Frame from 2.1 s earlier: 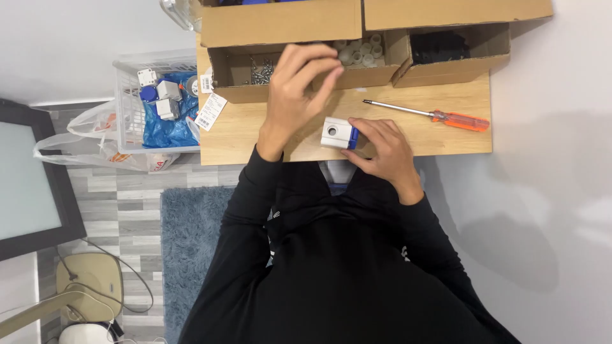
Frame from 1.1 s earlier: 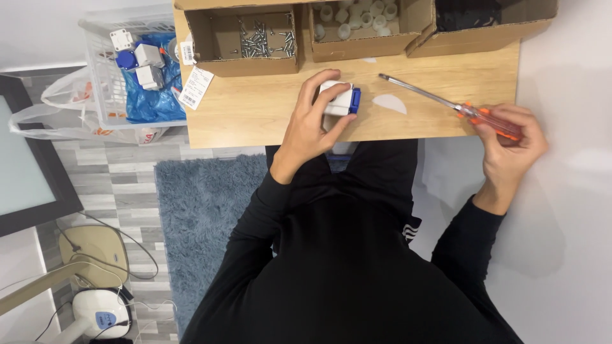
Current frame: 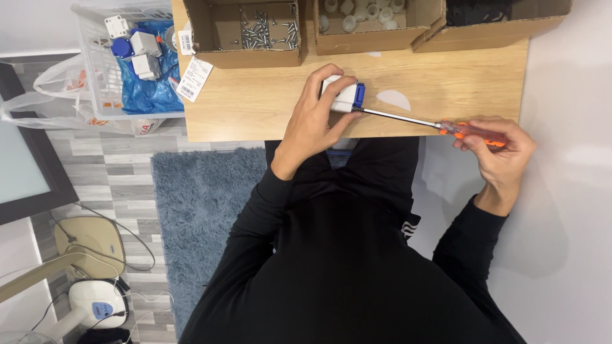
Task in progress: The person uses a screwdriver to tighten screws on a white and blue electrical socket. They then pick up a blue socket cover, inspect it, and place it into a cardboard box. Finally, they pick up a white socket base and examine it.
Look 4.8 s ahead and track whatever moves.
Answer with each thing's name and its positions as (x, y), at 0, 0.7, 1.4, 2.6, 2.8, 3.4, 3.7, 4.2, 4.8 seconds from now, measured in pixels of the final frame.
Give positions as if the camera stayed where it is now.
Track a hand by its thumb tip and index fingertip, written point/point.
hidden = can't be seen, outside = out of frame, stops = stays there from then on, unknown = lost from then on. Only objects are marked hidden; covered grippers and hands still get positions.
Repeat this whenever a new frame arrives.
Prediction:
right hand: (466, 135)/(473, 125) (463, 137)/(472, 127) (456, 138)/(471, 122) (472, 119)/(458, 128) (459, 134)/(466, 129) (456, 139)/(469, 125) (464, 128)/(464, 125) (465, 125)/(461, 126) (460, 134)/(465, 129)

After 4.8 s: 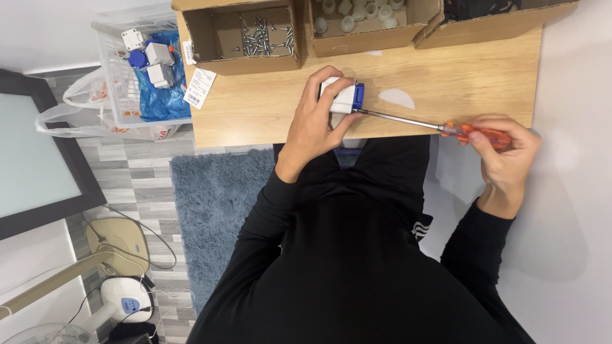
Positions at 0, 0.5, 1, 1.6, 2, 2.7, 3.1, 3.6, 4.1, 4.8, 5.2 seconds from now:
orange-handled screwdriver: (441, 128) (440, 127) (441, 128) (446, 128) (456, 125) (464, 118) (458, 123) (450, 130) (444, 129) stops
small metal screw: hidden (356, 110) (356, 110) (357, 111) (316, 80) hidden hidden hidden hidden hidden hidden
left hand: (362, 112)/(352, 80) (353, 112)/(351, 79) (352, 111)/(350, 78) (352, 109)/(356, 107) (313, 86)/(308, 79) (359, 115)/(349, 71) (363, 125)/(354, 88) (365, 131)/(355, 94) (366, 129)/(357, 99) stops
right hand: (468, 131)/(473, 126) (470, 132)/(476, 127) (471, 135)/(473, 129) (473, 141)/(484, 135) (483, 140)/(494, 134) (501, 131)/(511, 123) (498, 132)/(507, 125) (492, 138)/(500, 130) (485, 136)/(491, 129) (489, 125)/(481, 128) (472, 135)/(480, 128)

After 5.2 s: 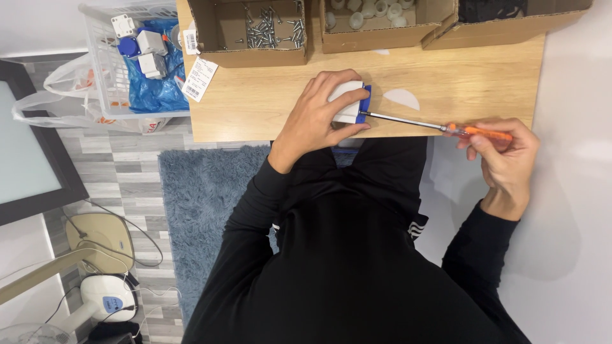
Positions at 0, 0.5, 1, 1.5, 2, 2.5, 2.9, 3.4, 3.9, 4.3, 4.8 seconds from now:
right hand: (473, 136)/(481, 129) (478, 125)/(472, 133) (480, 124)/(469, 127) (464, 142)/(478, 123) (470, 139)/(484, 129) (468, 142)/(477, 134) (474, 134)/(472, 131) (480, 126)/(469, 131) (461, 148)/(476, 125) (474, 141)/(491, 132) (475, 137)/(485, 131)

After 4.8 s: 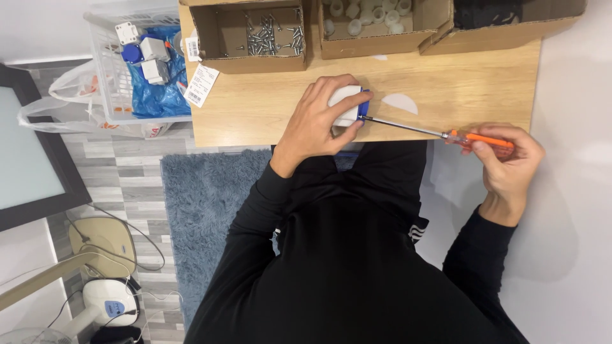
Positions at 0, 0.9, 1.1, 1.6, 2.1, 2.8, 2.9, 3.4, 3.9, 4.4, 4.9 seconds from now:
orange-handled screwdriver: (444, 136) (445, 132) (444, 134) (454, 137) (466, 128) (475, 126) (472, 127) (462, 128) (454, 131) (449, 131) (447, 133)
small metal screw: hidden (362, 117) (362, 117) (369, 114) (271, 30) hidden hidden hidden hidden hidden hidden
left hand: (361, 120)/(369, 95) (357, 118)/(369, 97) (357, 117)/(368, 96) (367, 112)/(367, 110) (281, 32)/(269, 44) (366, 124)/(357, 88) (369, 126)/(358, 89) (371, 123)/(365, 105) (370, 124)/(367, 109) (369, 122)/(371, 109) (367, 123)/(373, 109)
right hand: (474, 140)/(483, 134) (468, 147)/(476, 124) (477, 141)/(475, 133) (489, 153)/(491, 140) (501, 150)/(503, 133) (536, 135)/(538, 132) (535, 136)/(536, 133) (523, 134)/(524, 132) (514, 137)/(514, 133) (502, 132)/(498, 133) (489, 146)/(487, 127)

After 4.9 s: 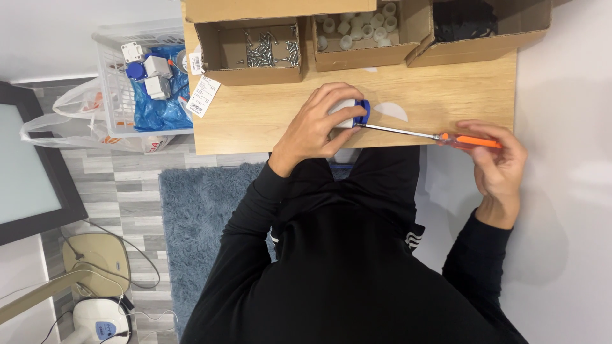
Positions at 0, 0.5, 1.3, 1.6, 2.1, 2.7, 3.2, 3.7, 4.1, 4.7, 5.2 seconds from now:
orange-handled screwdriver: (435, 137) (435, 137) (433, 139) (433, 139) (432, 141) (433, 138) (433, 139) (434, 135) (435, 130) (439, 131) (448, 135)
right hand: (474, 147)/(472, 130) (465, 148)/(478, 137) (471, 134)/(463, 133) (459, 148)/(470, 136) (464, 138)/(465, 136) (465, 139)/(466, 137) (467, 135)/(463, 136) (468, 132)/(466, 132) (457, 139)/(467, 120) (465, 140)/(474, 132) (476, 146)/(484, 144)

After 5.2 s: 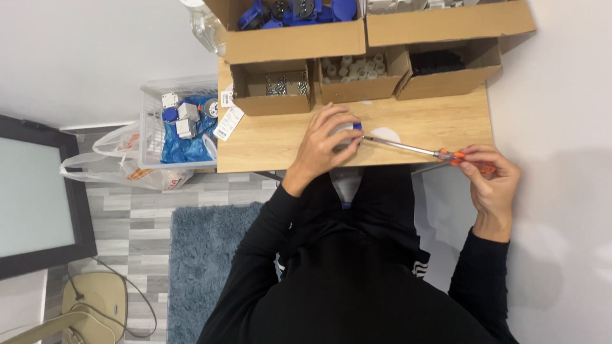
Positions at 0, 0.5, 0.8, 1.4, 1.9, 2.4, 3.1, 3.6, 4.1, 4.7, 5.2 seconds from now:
orange-handled screwdriver: (435, 154) (446, 150) (450, 143) (438, 156) (424, 158) stops
small metal screw: (362, 137) (284, 79) hidden hidden hidden hidden hidden hidden hidden hidden hidden
left hand: (361, 139)/(360, 135) (284, 83)/(276, 84) (323, 113)/(317, 110) (362, 157)/(356, 129) (358, 156)/(355, 142) (357, 156)/(355, 142) (356, 153)/(358, 141) (353, 153)/(357, 140) stops
right hand: (460, 162)/(467, 160) (472, 162)/(477, 160) (477, 164)/(481, 155) (473, 165)/(477, 161) (459, 164)/(463, 160) (457, 163)/(460, 160) (457, 162)/(458, 160) (454, 162)/(455, 161) (455, 162)/(456, 159) (455, 159)/(454, 159) (455, 156)/(455, 159)

